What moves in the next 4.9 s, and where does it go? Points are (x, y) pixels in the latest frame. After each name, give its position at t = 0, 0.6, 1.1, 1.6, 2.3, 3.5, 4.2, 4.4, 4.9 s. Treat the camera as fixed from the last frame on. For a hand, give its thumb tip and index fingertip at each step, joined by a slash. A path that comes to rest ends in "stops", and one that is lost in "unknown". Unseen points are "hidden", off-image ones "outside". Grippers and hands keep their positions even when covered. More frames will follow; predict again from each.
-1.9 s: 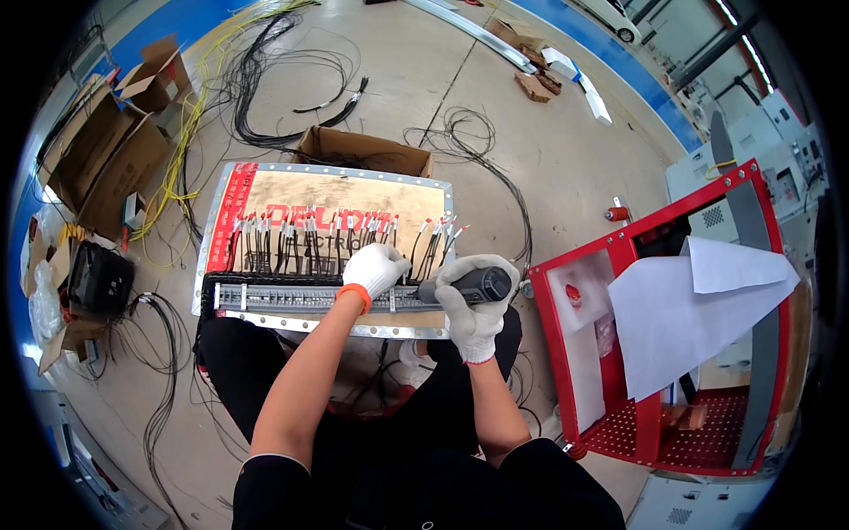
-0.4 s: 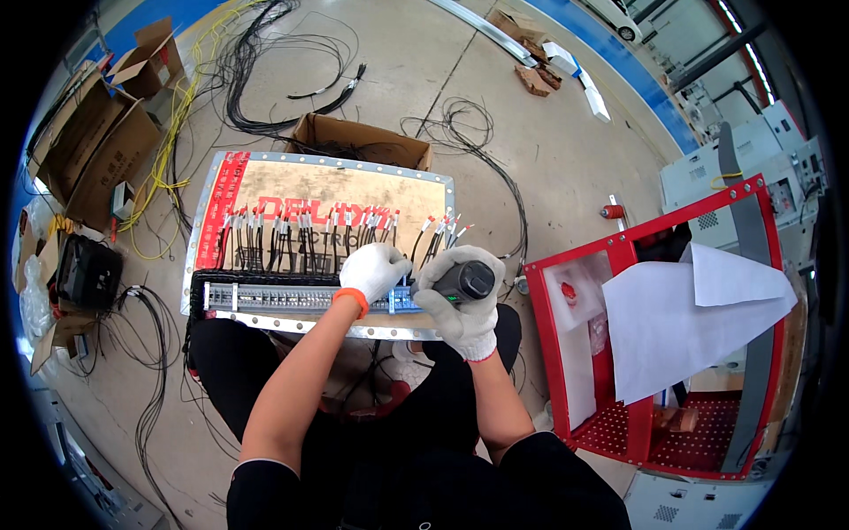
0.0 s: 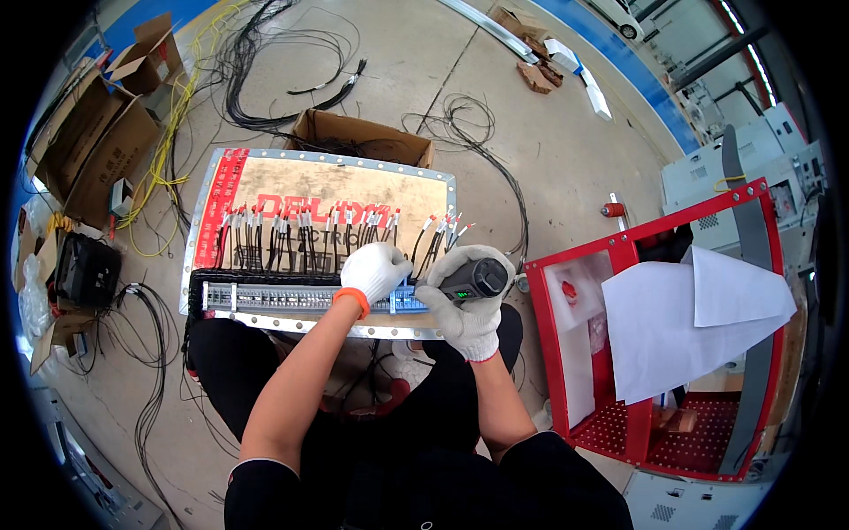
dark gray electric screwdriver: (470, 281) (470, 283) (455, 288) (515, 276) (508, 259) (457, 276) (487, 270) (467, 278) (460, 278)
left hand: (408, 268)/(397, 268) (405, 267)/(397, 268) (403, 267)/(397, 270) (408, 259)/(394, 268) (391, 251)/(391, 247) (467, 268)/(486, 236) (414, 233)/(420, 217) (414, 251)/(404, 231) (413, 241)/(409, 227)
right hand: (420, 290)/(469, 252) (417, 293)/(464, 254) (410, 300)/(438, 268) (566, 264)/(526, 260) (522, 247)/(527, 227) (443, 269)/(458, 238) (493, 247)/(486, 249) (463, 255)/(461, 255) (450, 258)/(452, 254)

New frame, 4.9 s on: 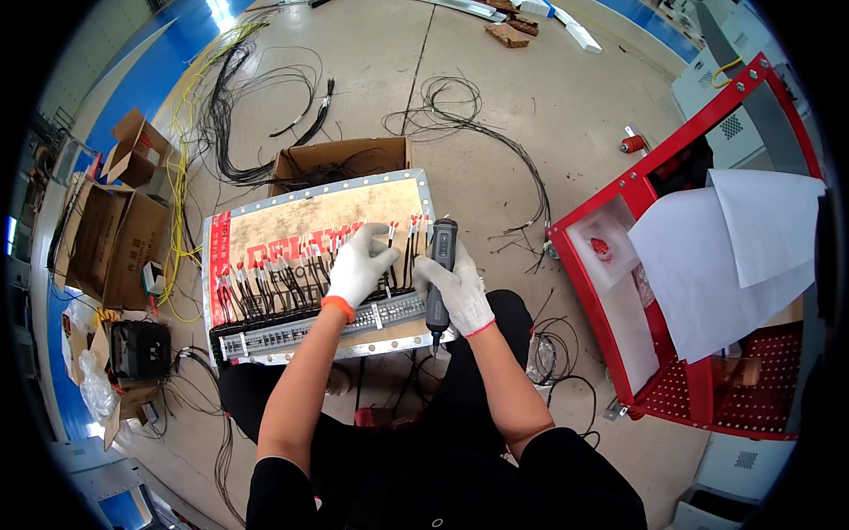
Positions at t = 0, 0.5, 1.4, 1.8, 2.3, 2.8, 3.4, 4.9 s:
dark gray electric screwdriver: (440, 276) (442, 274) (423, 266) (415, 263) (427, 266) (446, 270) (445, 272) (422, 296)
black wire with white sleeve and red tip: (383, 262) (384, 274) (391, 278) (391, 282) (388, 278) (393, 286) (394, 290) (402, 287)
left hand: (393, 248)/(388, 235) (382, 246)/(385, 251) (399, 265)/(399, 262) (399, 265)/(393, 264) (395, 270)/(395, 268) (393, 281)/(393, 279) (392, 288)/(393, 282) (395, 284)/(405, 280)
right hand: (422, 259)/(429, 252) (422, 259)/(429, 253) (405, 277)/(423, 255) (400, 281)/(427, 256) (408, 272)/(429, 249) (425, 258)/(439, 248) (422, 258)/(436, 247) (394, 322)/(416, 272)

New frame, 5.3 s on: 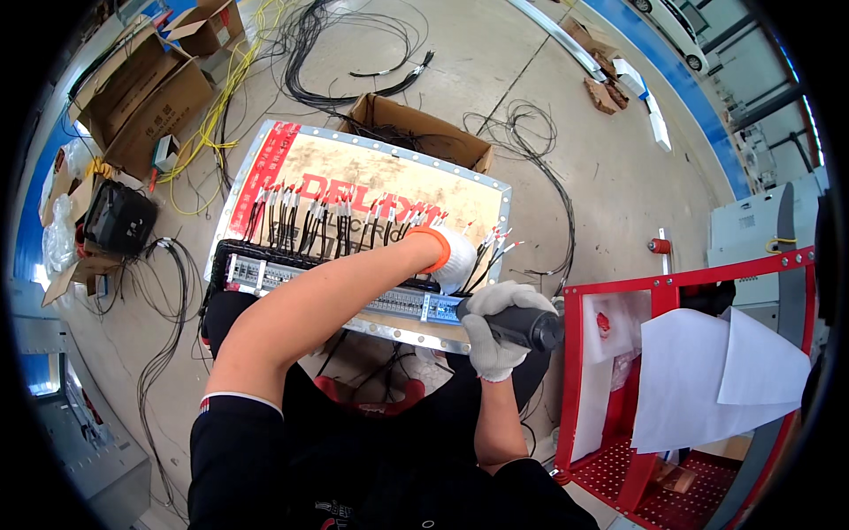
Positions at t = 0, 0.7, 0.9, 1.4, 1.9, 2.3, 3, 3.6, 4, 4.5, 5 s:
dark gray electric screwdriver: (512, 322) (508, 315) (506, 313) (567, 289) (509, 284) (507, 280) (509, 282) (511, 283) (511, 282) (502, 284) (483, 274)
black wire with white sleeve and red tip: hidden hidden hidden hidden hidden (449, 248) (455, 252) (455, 254) (459, 269) (459, 271) (455, 275)
left hand: (443, 285)/(445, 281) (449, 279)/(446, 279) (451, 282)/(445, 278) (455, 263)/(459, 259) (444, 270)/(438, 258) (457, 240)/(447, 234) (452, 255)/(459, 243) (455, 252)/(459, 246) (453, 270)/(455, 270) stops
right hand: (464, 320)/(516, 296) (451, 316)/(495, 290) (447, 312)/(486, 291) (578, 274)/(587, 266) (505, 262)/(511, 262) (500, 260)/(511, 253) (500, 262)/(512, 256) (504, 263)/(512, 258) (503, 263)/(512, 260) (488, 270)/(497, 261) (464, 282)/(492, 271)

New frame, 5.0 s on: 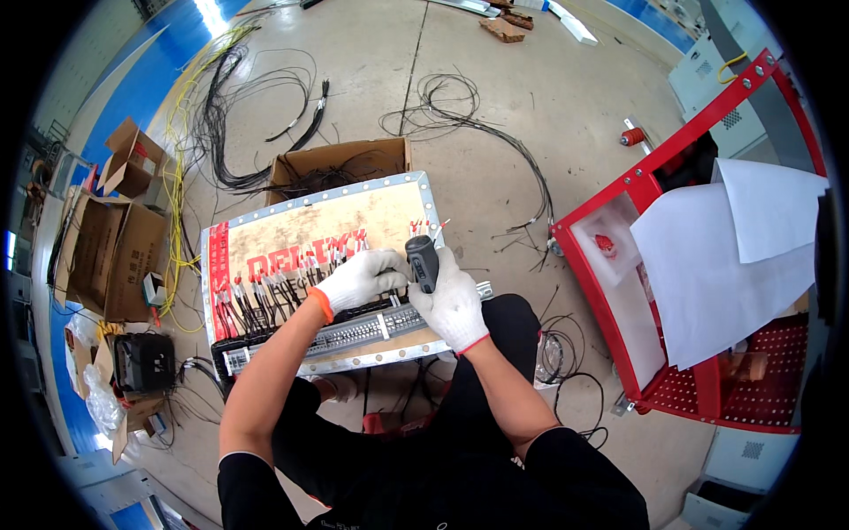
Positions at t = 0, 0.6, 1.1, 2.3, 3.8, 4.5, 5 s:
dark gray electric screwdriver: (426, 270) (451, 278) (450, 279) (474, 292) (432, 316) (431, 307) (486, 248)
left hand: (404, 282)/(403, 282) (394, 286)/(401, 284) (396, 287)/(399, 286) (399, 291)/(404, 291) (407, 287)/(414, 285) (411, 285)/(412, 284) (403, 274)/(385, 267)
right hand: (411, 286)/(434, 262) (427, 267)/(436, 259) (426, 269)/(435, 258) (444, 293)/(468, 264) (390, 343)/(416, 294) (392, 334)/(409, 293) (488, 237)/(484, 227)

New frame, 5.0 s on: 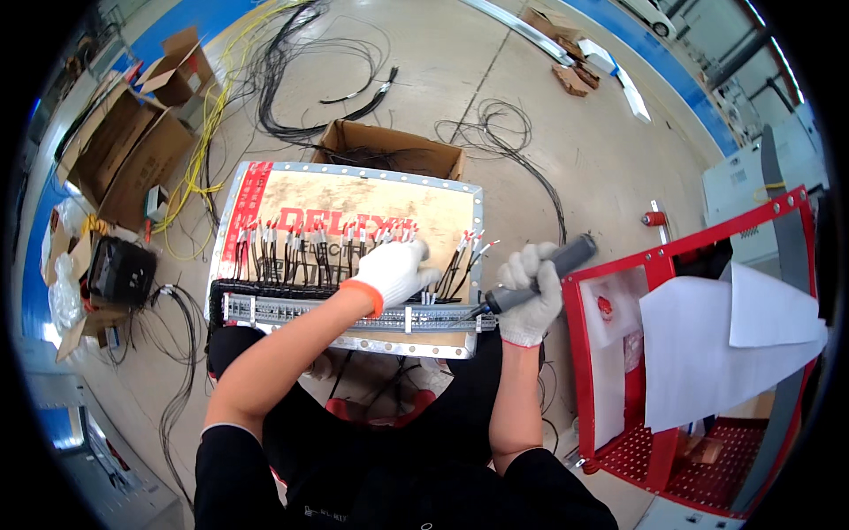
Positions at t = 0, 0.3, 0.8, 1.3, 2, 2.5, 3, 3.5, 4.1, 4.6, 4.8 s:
dark gray electric screwdriver: (539, 276) (495, 281) (489, 280) (488, 279) (488, 277) (488, 279) (488, 280) (486, 278) (482, 281) (476, 279) (506, 284)
black wire with white sleeve and red tip: (451, 264) (451, 264) (451, 264) (451, 264) (448, 261) (440, 258) (437, 257) (441, 266) (459, 275) (448, 282) (442, 287)
left hand: (438, 276)/(420, 263) (438, 282)/(418, 276) (424, 266)/(429, 271) (432, 274)/(433, 269) (445, 273)/(430, 260) (435, 270)/(427, 264) (435, 252)/(431, 243) (435, 259)/(432, 253) (444, 275)/(453, 273) (440, 285)/(443, 281) (433, 287)/(435, 285)
right hand: (544, 266)/(542, 257) (484, 266)/(486, 264) (475, 268)/(480, 264) (472, 268)/(478, 265) (475, 266)/(479, 263) (475, 268)/(479, 263) (473, 268)/(477, 262) (472, 266)/(476, 257) (462, 287)/(466, 277) (460, 284)/(466, 275) (491, 268)/(494, 272)

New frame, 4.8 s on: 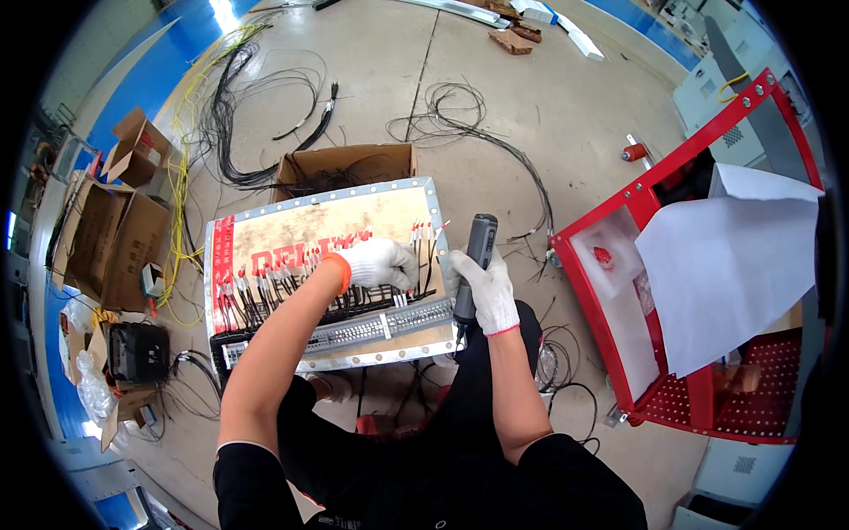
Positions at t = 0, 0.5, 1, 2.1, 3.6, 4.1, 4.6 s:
dark gray electric screwdriver: (474, 268) (463, 271) (461, 270) (451, 314) (449, 315) stops
right hand: (452, 256)/(460, 259) (441, 261)/(451, 259) (440, 262)/(449, 257) (416, 330)/(434, 291) (420, 341)/(448, 288) (410, 334)/(436, 284) (400, 338)/(413, 302)

